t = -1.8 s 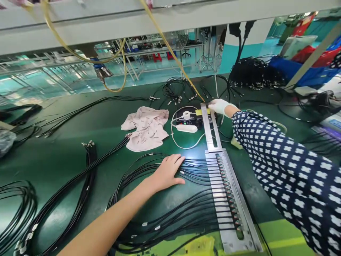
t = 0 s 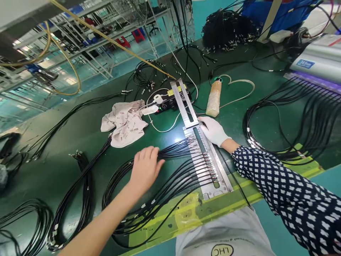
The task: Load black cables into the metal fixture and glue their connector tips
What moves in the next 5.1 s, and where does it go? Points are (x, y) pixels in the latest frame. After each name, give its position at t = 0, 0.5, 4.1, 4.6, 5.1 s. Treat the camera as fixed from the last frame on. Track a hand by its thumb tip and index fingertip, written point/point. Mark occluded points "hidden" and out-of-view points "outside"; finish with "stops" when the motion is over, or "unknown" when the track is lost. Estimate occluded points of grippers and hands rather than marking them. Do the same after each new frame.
black cable bundle with metal tips: (128, 186) (125, 193) (188, 59) stops
black cable bundle with metal tips: (75, 196) (75, 196) (75, 196) (78, 237) (120, 206)
left hand: (166, 165)/(162, 156) (173, 199)/(171, 195) (105, 169)/(99, 166) (87, 209)/(81, 208) (122, 203)/(132, 197)

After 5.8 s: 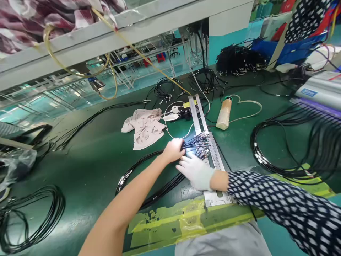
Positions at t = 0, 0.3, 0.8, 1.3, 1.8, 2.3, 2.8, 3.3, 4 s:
black cable bundle with metal tips: (152, 174) (153, 175) (157, 176) (155, 177) (154, 180) (177, 156) (183, 153) (181, 156) (173, 163)
left hand: (184, 149)/(184, 144) (183, 149)/(184, 148) (198, 154)/(196, 136) (187, 156)/(183, 155) (188, 158)/(188, 160) (188, 146)/(195, 143) (188, 145)/(195, 143) (189, 147)/(195, 145) (196, 157)/(195, 157)
right hand: (188, 178)/(180, 170) (182, 179)/(181, 176) (215, 155)/(218, 147) (215, 159)/(212, 147) (210, 139)/(208, 137) (209, 135)/(207, 134) (209, 134)/(206, 133) (209, 135)/(206, 133) (214, 140)/(211, 138)

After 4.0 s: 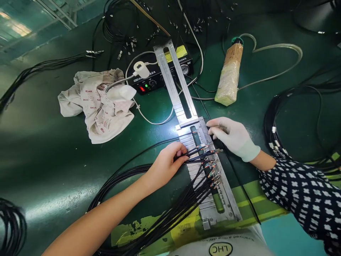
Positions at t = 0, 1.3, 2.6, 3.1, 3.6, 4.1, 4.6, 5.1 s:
black cable bundle with metal tips: (141, 199) (154, 182) hidden hidden (136, 216) (129, 208) (133, 204) (131, 218)
left hand: (187, 157)/(185, 156) (179, 140)/(186, 135) unknown

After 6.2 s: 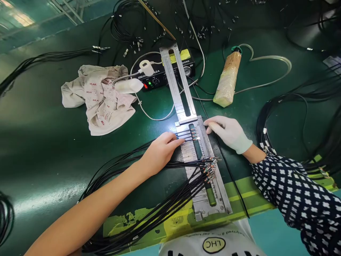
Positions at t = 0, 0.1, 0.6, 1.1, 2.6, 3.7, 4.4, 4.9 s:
black cable bundle with metal tips: (131, 196) (131, 195) (125, 200) (124, 208) (130, 198) (126, 204) (128, 200) (133, 195)
left hand: (177, 145)/(184, 141) (178, 144)/(185, 141) (182, 148)/(190, 143) (186, 169)/(186, 167) (179, 151)/(185, 148) (190, 168)/(190, 167) (188, 155)/(194, 152) (179, 154)/(187, 149)

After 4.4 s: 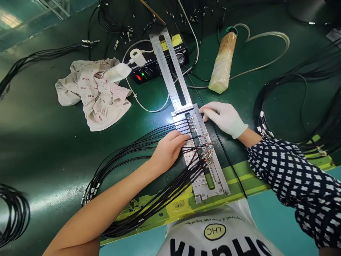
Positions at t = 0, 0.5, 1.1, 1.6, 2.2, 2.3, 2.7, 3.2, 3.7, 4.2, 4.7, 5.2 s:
black cable bundle with metal tips: (128, 185) (132, 181) (131, 180) (128, 182) (127, 186) (128, 187) (130, 182) (129, 182) (123, 190) (116, 204) (121, 190) (127, 182)
left hand: (184, 143)/(190, 139) (175, 142)/(183, 137) (175, 143)/(184, 138) (171, 145)/(182, 138) (174, 152)/(178, 149) (175, 149)/(179, 144) (174, 147)/(181, 142) (176, 148)/(184, 141) (178, 157)/(180, 155) (163, 153)/(165, 152) (176, 146)/(180, 143) (177, 143)/(184, 138)
right hand: (205, 109)/(199, 113) (205, 109)/(200, 113) (204, 109)/(199, 112) (205, 109)/(199, 113) (205, 110)/(200, 113) (204, 110)/(200, 113) (204, 110)/(199, 113) (204, 110)/(199, 112) (195, 113)/(194, 106) (211, 154)/(200, 142) (213, 119)/(205, 119) (210, 119)/(203, 121)

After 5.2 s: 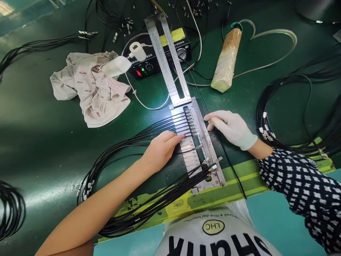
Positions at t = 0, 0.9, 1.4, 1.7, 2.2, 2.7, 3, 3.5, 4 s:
black cable bundle with metal tips: (125, 181) (125, 186) (125, 186) (126, 185) (130, 182) (118, 192) (114, 196) (105, 195) (103, 174)
left hand: (177, 142)/(184, 137) (180, 158)/(187, 150) (173, 147)/(184, 142) (174, 147)/(186, 141) (176, 148)/(186, 142) (181, 173)/(181, 157) (170, 199)/(169, 197) (162, 201)/(165, 192) (147, 190)/(150, 189)

